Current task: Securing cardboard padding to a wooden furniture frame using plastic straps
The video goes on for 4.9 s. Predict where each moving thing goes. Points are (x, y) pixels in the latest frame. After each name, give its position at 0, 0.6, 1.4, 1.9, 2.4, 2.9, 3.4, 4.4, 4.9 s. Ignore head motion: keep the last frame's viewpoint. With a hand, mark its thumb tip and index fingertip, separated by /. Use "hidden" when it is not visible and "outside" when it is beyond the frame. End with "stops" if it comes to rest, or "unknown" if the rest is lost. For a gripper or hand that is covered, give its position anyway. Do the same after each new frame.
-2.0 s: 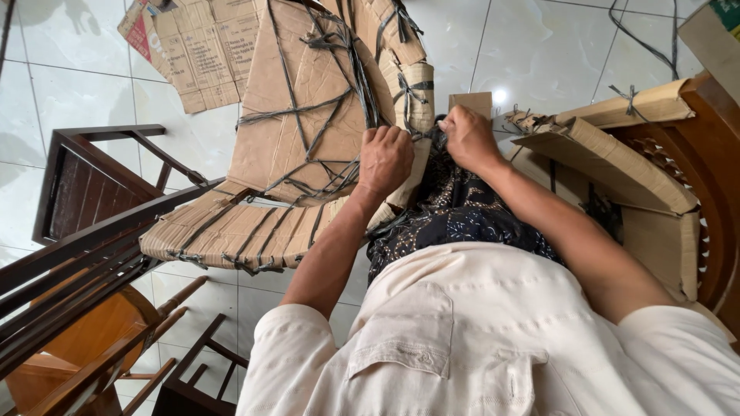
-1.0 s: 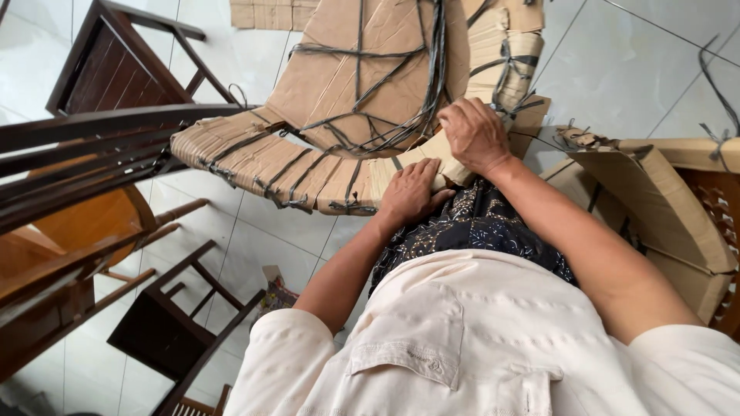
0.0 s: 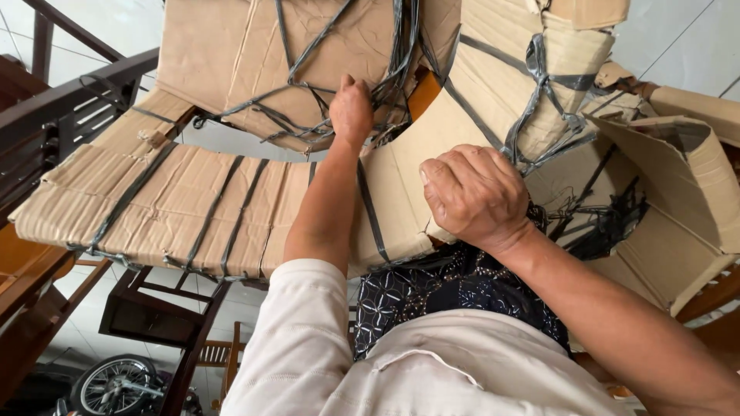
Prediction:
dark gray plastic strap: (387, 81) (294, 161) outside outside outside (408, 223) hidden hidden (399, 165)
left hand: (363, 97)/(362, 97) (291, 113)/(299, 111) (260, 226)/(267, 226) (320, 268)/(344, 234) (325, 133)/(329, 113) (391, 106)/(396, 103) (411, 112)/(408, 102) (406, 110)/(408, 104) (372, 145)/(367, 142)
right hand: (426, 172)/(432, 172) (427, 180)/(437, 179) (381, 194)/(390, 183) (330, 286)/(337, 275) (384, 282)/(382, 239) (493, 236)/(483, 222) (533, 182)/(520, 171) (423, 153)/(424, 136) (444, 199)/(449, 191)

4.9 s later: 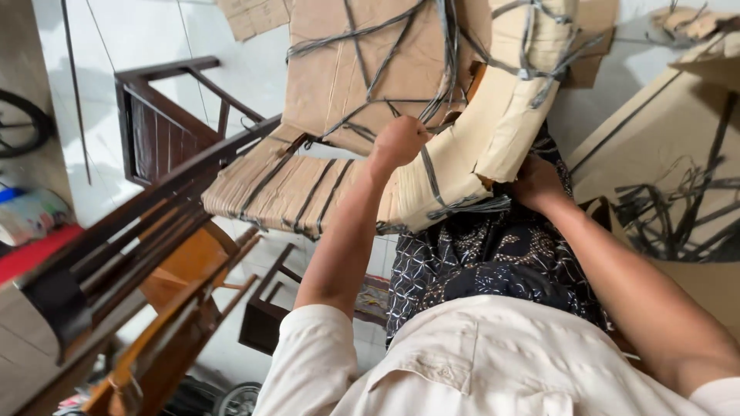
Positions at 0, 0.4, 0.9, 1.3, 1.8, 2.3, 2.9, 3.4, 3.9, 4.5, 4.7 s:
dark gray plastic strap: (425, 119) (442, 128) (525, 168) (522, 159) (527, 147) (526, 151) (520, 153) (509, 145) (500, 153) (508, 149) (503, 145)
left hand: (427, 137)/(425, 138) (436, 155)/(434, 164) (487, 159)/(480, 168) (501, 161)/(521, 145) (512, 162)/(516, 156) (519, 166)/(525, 157) (517, 143)/(513, 140) (509, 121)/(495, 126) (501, 122)/(499, 113) (496, 149)/(487, 150) (477, 147)/(468, 150)
right hand: (506, 180)/(511, 173) (526, 159)/(521, 160) (537, 164)/(530, 175) (536, 167)/(526, 174) (532, 166)/(527, 174) (523, 163)/(521, 145) (535, 173)/(531, 154) (517, 172)/(517, 159) (508, 167)/(500, 166) (515, 154)/(509, 156) (537, 157)/(533, 161)

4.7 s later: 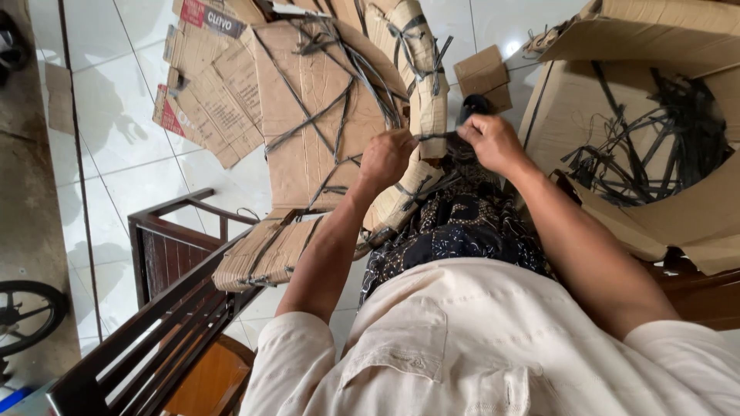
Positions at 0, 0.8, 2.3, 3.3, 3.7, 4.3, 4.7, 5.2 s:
dark gray plastic strap: (432, 136) (441, 138) (455, 135) (438, 140) (444, 144) (443, 141) (439, 133) (443, 138)
left hand: (415, 145)/(411, 151) (410, 135)/(414, 143) (433, 140)/(441, 140) (417, 151)/(412, 152) (429, 143)/(429, 152) (448, 152)/(448, 140) (450, 149)/(445, 146) (442, 130)/(439, 134)
right hand: (459, 134)/(459, 139) (500, 130)/(494, 142) (490, 117)/(487, 131) (489, 105)/(484, 120) (481, 122)/(478, 132) (452, 132)/(456, 147) (454, 131)/(444, 123) (448, 137)/(448, 139)

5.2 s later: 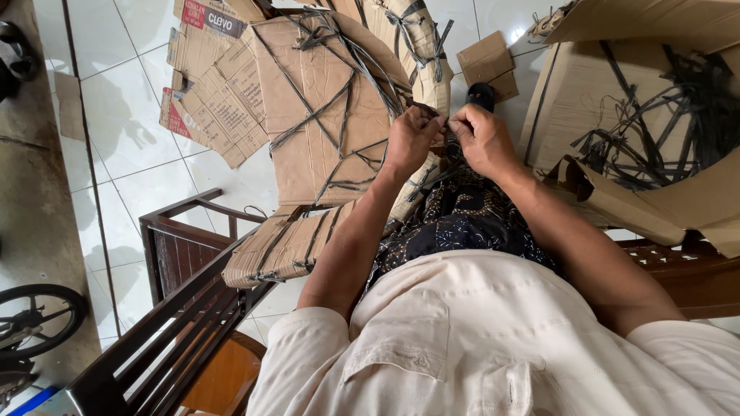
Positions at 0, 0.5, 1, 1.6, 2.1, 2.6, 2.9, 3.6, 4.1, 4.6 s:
dark gray plastic strap: (445, 125) (435, 111) (435, 118) (439, 116) (440, 124) (443, 125) (441, 126) (440, 122) (437, 117) (437, 117)
left hand: (443, 117)/(441, 121) (443, 131)/(427, 101) (436, 134)/(426, 100) (435, 133)/(435, 104) (440, 134)/(432, 127) (435, 131)/(429, 136) (427, 144)/(423, 145) (365, 202)/(370, 200) (289, 227)/(291, 226) (297, 225)/(302, 229)
right hand: (450, 123)/(450, 125) (442, 121)/(447, 116) (441, 127)/(441, 123) (445, 131)/(442, 132) (443, 122)/(439, 125) (441, 118)/(444, 119) (449, 114)/(457, 120) (472, 125)/(467, 125) (454, 90)/(455, 79) (407, 59)/(398, 43)

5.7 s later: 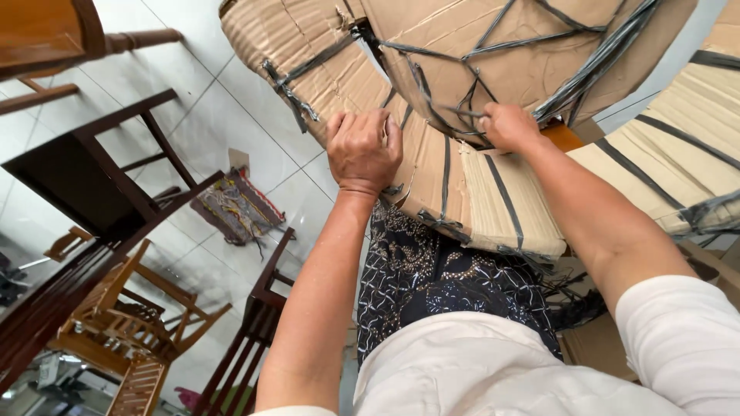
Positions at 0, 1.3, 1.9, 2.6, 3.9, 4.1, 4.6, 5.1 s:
dark gray plastic strap: (465, 113) (481, 254) (488, 249) (567, 310) (503, 267) (557, 327) (433, 85) (429, 98)
left hand: (387, 117)/(388, 115) (463, 193)/(470, 164) (536, 163)/(523, 195) (527, 240)/(498, 245) (515, 193)/(538, 141) (536, 306)/(522, 304) (484, 125)/(475, 126) (481, 128)/(468, 129)
right hand: (482, 121)/(483, 121) (544, 262)/(521, 268) (491, 253)/(482, 252) (653, 324)/(628, 304) (530, 285)/(509, 291) (580, 303)/(553, 306) (589, 327)/(570, 319) (529, 289)/(515, 289)

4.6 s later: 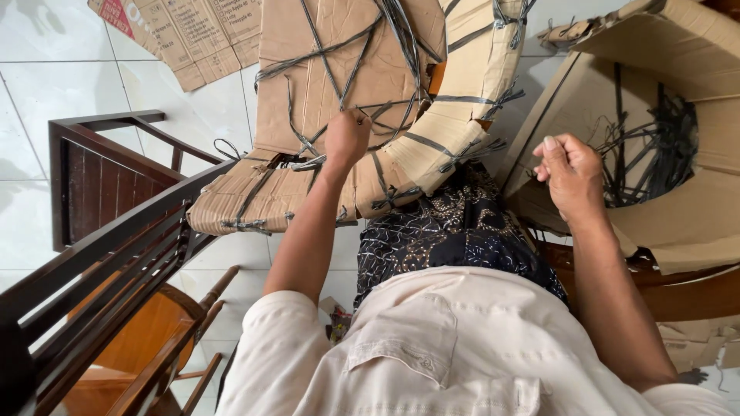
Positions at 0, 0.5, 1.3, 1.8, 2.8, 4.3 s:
dark gray plastic strap: (310, 141) (330, 150) hidden hidden (464, 146) (476, 109)
left hand: (369, 123)/(367, 129) (388, 125)/(386, 134) (414, 131)/(408, 139) (399, 141)/(389, 147) (454, 122)/(437, 140) (488, 106)/(470, 122)
right hand: (551, 140)/(538, 151) (526, 168)/(519, 179) (479, 126)/(468, 127) (433, 154)/(426, 158) (502, 159)/(492, 178) (471, 133)/(470, 129)

